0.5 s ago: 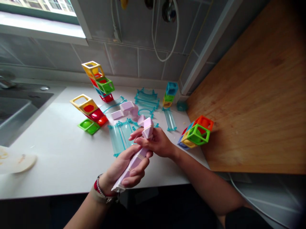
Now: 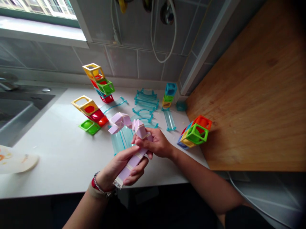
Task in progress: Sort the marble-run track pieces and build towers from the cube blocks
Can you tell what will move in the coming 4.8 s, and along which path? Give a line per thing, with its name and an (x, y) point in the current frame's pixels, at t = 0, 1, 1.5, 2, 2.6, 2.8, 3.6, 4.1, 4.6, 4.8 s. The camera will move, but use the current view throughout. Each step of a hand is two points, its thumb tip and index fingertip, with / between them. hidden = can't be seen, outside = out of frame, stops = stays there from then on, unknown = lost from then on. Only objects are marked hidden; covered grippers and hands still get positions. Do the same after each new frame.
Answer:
lilac snake twist puzzle: (140, 130) (143, 128) (133, 141) (129, 149) (131, 146) (137, 128) (126, 125) (125, 125) (128, 126) (126, 127)
left hand: (140, 146)/(151, 159) (138, 147)/(143, 157) (139, 153)/(132, 167) unknown
right hand: (136, 148)/(135, 144) (136, 144)/(142, 143) (131, 170)/(139, 150) (129, 161)/(131, 144) (131, 150)/(134, 131) (138, 136)/(144, 123) (131, 149)/(133, 123) (134, 138)/(131, 135) (136, 134)/(134, 137) (139, 128)/(139, 137)

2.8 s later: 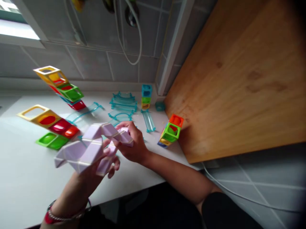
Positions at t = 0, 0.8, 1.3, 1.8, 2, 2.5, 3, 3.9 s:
lilac snake twist puzzle: (110, 135) (95, 134) (94, 134) (98, 135) (96, 137) (95, 140) (99, 138) (101, 138)
left hand: (112, 150)/(115, 145) (108, 148)/(105, 146) (97, 147)/(103, 146) (103, 148)/(102, 144) (107, 148)/(107, 149) (107, 147)/(108, 150) (107, 147)/(106, 149) (114, 148)/(104, 142)
right hand: (111, 144)/(118, 129) (102, 160)/(106, 130) (105, 147)/(104, 143) (108, 142)/(108, 145) (112, 135)/(114, 145) (111, 142)/(114, 144) (109, 136)/(111, 145) (120, 126)/(119, 138)

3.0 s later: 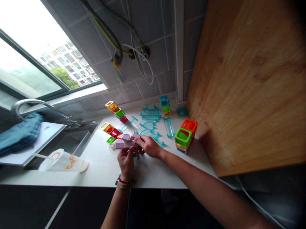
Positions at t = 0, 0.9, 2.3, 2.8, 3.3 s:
lilac snake twist puzzle: (128, 140) (129, 140) (127, 138) (130, 133) (132, 133)
left hand: (133, 146)/(133, 148) (137, 148)/(131, 143) (139, 147)/(137, 142) stops
right hand: (133, 139)/(136, 146) (139, 132)/(140, 141) (137, 134)/(135, 133) (137, 134)/(140, 131) (133, 142)/(138, 131)

